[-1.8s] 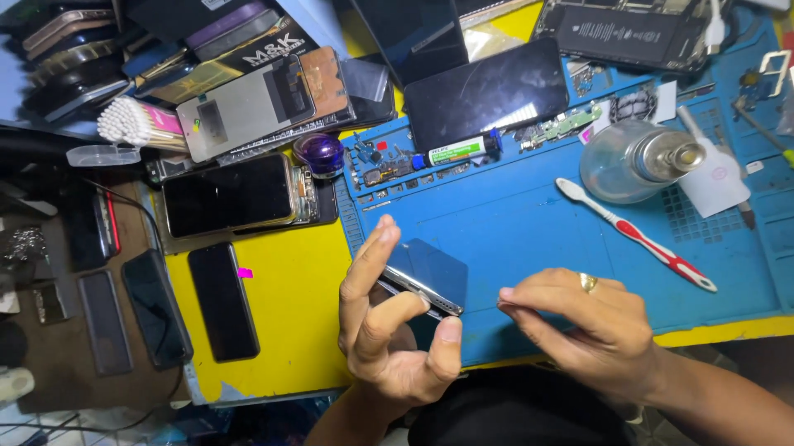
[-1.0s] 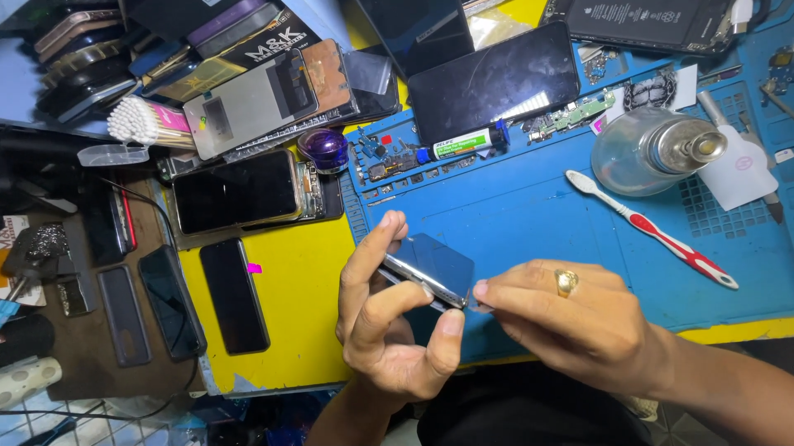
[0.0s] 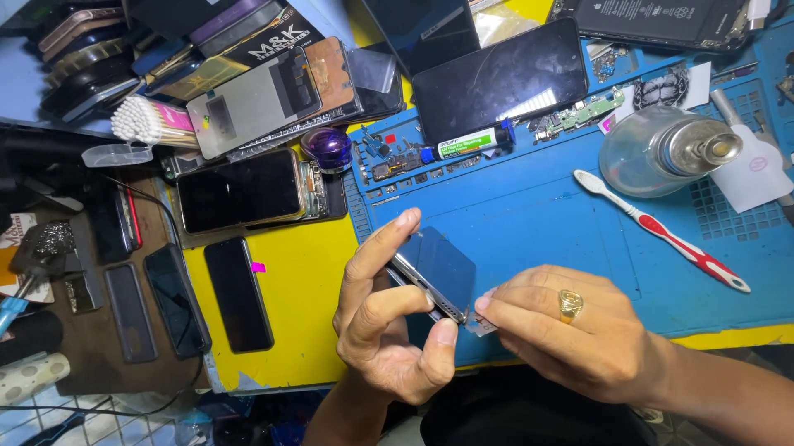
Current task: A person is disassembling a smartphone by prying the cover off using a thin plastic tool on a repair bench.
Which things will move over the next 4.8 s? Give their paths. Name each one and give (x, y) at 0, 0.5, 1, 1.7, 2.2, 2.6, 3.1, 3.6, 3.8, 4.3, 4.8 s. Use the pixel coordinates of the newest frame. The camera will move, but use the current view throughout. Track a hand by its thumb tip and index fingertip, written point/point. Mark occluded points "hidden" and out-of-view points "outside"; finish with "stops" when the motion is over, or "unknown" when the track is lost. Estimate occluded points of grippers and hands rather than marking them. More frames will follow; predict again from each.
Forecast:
double-edge razor blade: (481, 322) (482, 318) (482, 318) (483, 318) (483, 313) (512, 319) (537, 263) (526, 306) (522, 310) (495, 314) (479, 319)
left hand: (445, 326)/(428, 304) (442, 327)/(428, 305) (441, 326)/(428, 305) (438, 327)/(428, 309) (439, 325)/(428, 308) (473, 335)/(434, 315) (473, 316)/(444, 311) (463, 322)/(441, 318) (466, 323)/(442, 315) (462, 324)/(442, 313) (455, 330)/(438, 315)
right hand: (503, 331)/(486, 309) (504, 326)/(488, 303) (501, 328)/(485, 304) (501, 328)/(485, 304) (499, 323)/(484, 299) (522, 313)/(509, 302) (542, 283)/(513, 227) (521, 310)/(490, 281) (523, 302)/(489, 290) (517, 313)/(491, 294) (503, 325)/(483, 300)

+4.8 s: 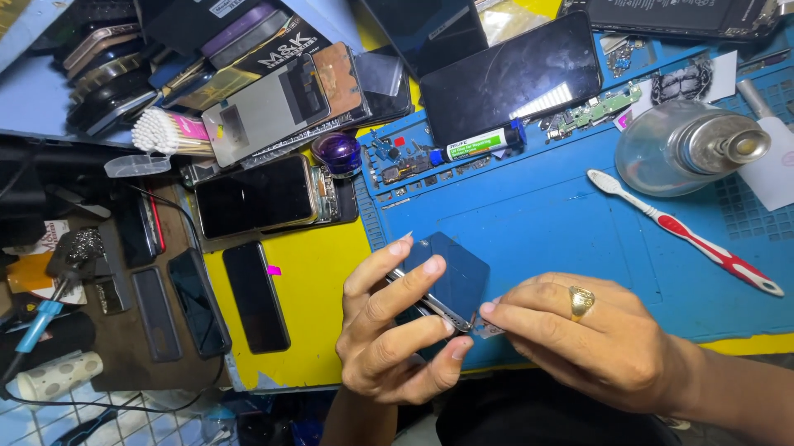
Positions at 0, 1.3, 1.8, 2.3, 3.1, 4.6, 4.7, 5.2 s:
double-edge razor blade: (488, 327) (488, 334) (487, 327) (492, 326) (495, 315) (515, 300) (522, 302) (496, 319)
left hand: (463, 339)/(446, 323) (458, 341)/(445, 322) (465, 338)/(448, 321) (464, 337)/(450, 318) (459, 337)/(452, 317) (477, 329)/(454, 334) (477, 330)/(457, 332) (474, 335)/(453, 328)
right hand: (513, 333)/(492, 309) (512, 343)/(495, 318) (506, 337)/(492, 313) (510, 333)/(495, 311) (519, 324)/(500, 300) (537, 304)/(519, 282) (545, 305)/(528, 283) (531, 332)/(497, 305)

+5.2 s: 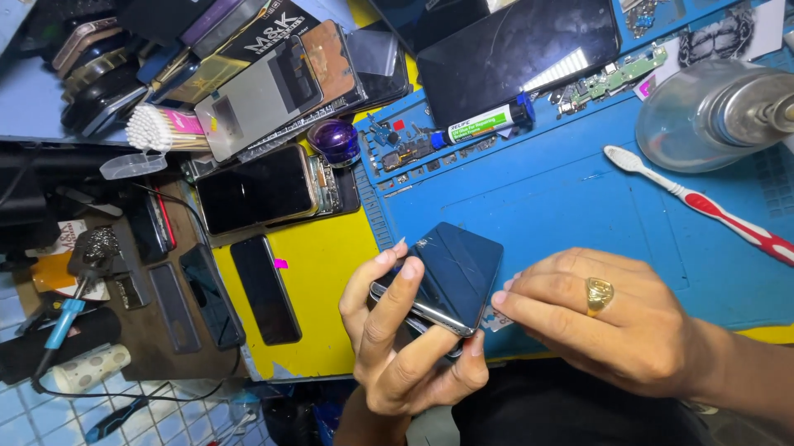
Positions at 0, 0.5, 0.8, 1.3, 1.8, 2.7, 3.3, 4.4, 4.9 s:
double-edge razor blade: (499, 318) (499, 308) (499, 313) (499, 305) (501, 303) (506, 293) (499, 300) (503, 297) (522, 295)
right hand: (537, 332)/(501, 302) (530, 315)/(503, 289) (535, 326)/(503, 296) (525, 315)/(504, 288) (522, 309)/(504, 283) (534, 302)/(507, 276) (519, 310)/(502, 286) (523, 302)/(508, 281) (540, 302)/(525, 275)

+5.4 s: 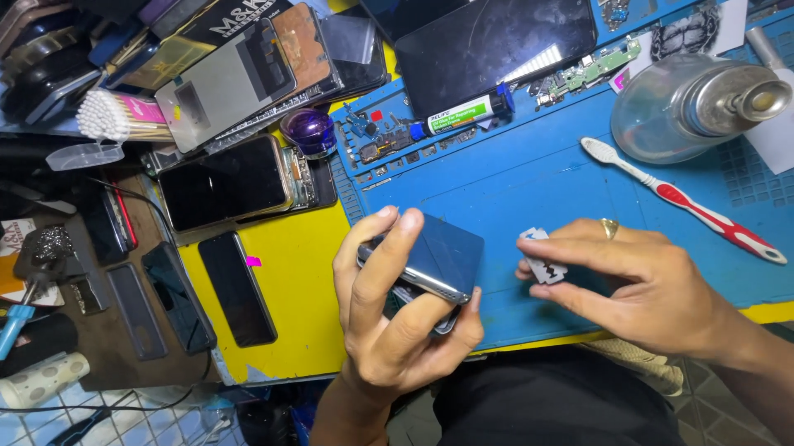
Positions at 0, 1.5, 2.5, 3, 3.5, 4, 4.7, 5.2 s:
double-edge razor blade: (542, 256) (492, 287) (493, 281) (494, 279) (496, 277) (543, 251) (595, 222) (598, 224)
left hand: (474, 289)/(443, 297) (462, 300)/(449, 297) (458, 303)/(451, 296) (455, 304)/(449, 296) (457, 302)/(450, 294) (480, 295)/(451, 292) (483, 289)/(445, 303) (479, 295)/(439, 311)
right hand: (541, 296)/(522, 244) (518, 293)/(500, 270) (518, 284)/(500, 261) (518, 279)/(500, 256) (519, 276)/(502, 254) (546, 270)/(541, 244) (616, 242)/(596, 199) outside

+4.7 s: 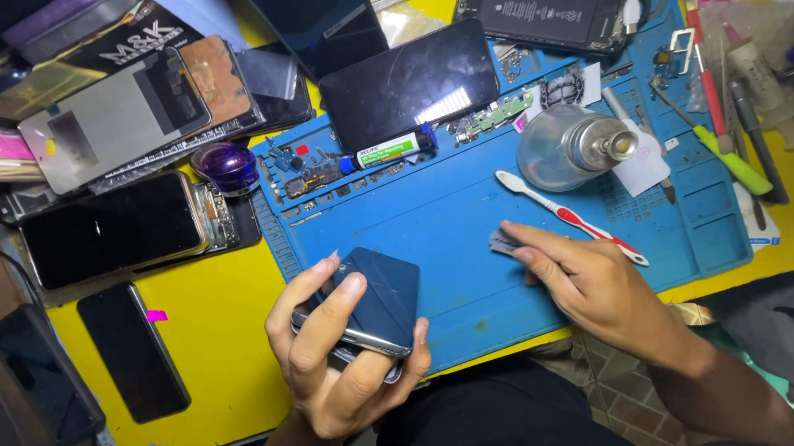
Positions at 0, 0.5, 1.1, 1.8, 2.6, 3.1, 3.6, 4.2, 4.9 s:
dark blue flip smartphone: (370, 304) (368, 308) (397, 286) (382, 288) (369, 289) (354, 287) (368, 290) (384, 291) (385, 294)
clear glass bottle with metal pump: (568, 147) (568, 147) (568, 147) (579, 151) (780, 12) outside (718, 38) (661, 63) (661, 63)
left hand: (421, 320)/(387, 340) (418, 327)/(381, 349) (433, 287)/(409, 299) (427, 306)/(408, 317) (354, 333)/(331, 289) (332, 326)/(330, 278) (394, 312)/(325, 248) (422, 305)/(399, 305) (430, 308)/(402, 320)
right hand: (526, 261)/(505, 224) (725, 414)/(710, 411) (755, 38)/(749, 31) (591, 202)/(582, 100) (764, 37)/outside outside (715, 65)/outside (737, 101)/outside (679, 158)/(691, 131)

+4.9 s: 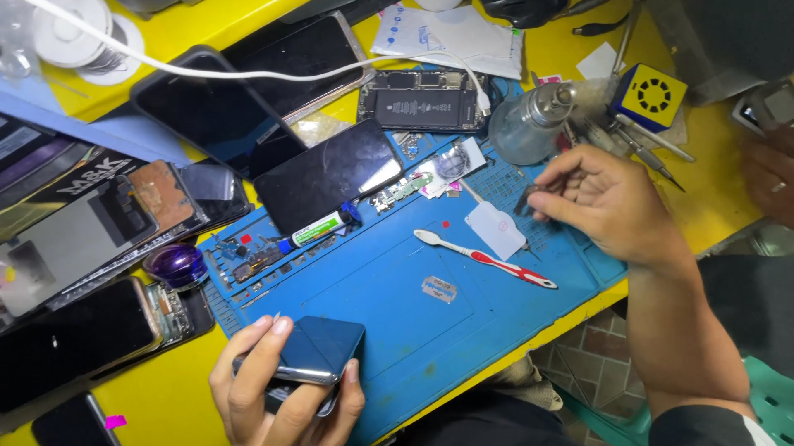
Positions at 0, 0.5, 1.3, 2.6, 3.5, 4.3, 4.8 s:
thin clear plastic pry tool: (525, 201) (439, 303) (380, 328) (361, 340) stops
left hand: (351, 359)/(326, 374) (353, 364)/(321, 381) (345, 370)/(327, 367) (342, 370)/(330, 367) (338, 373)/(329, 366) stops
right hand: (532, 204)/(535, 184) (446, 295)/(437, 272) (400, 331)/(389, 316) (377, 343)/(363, 333) stops

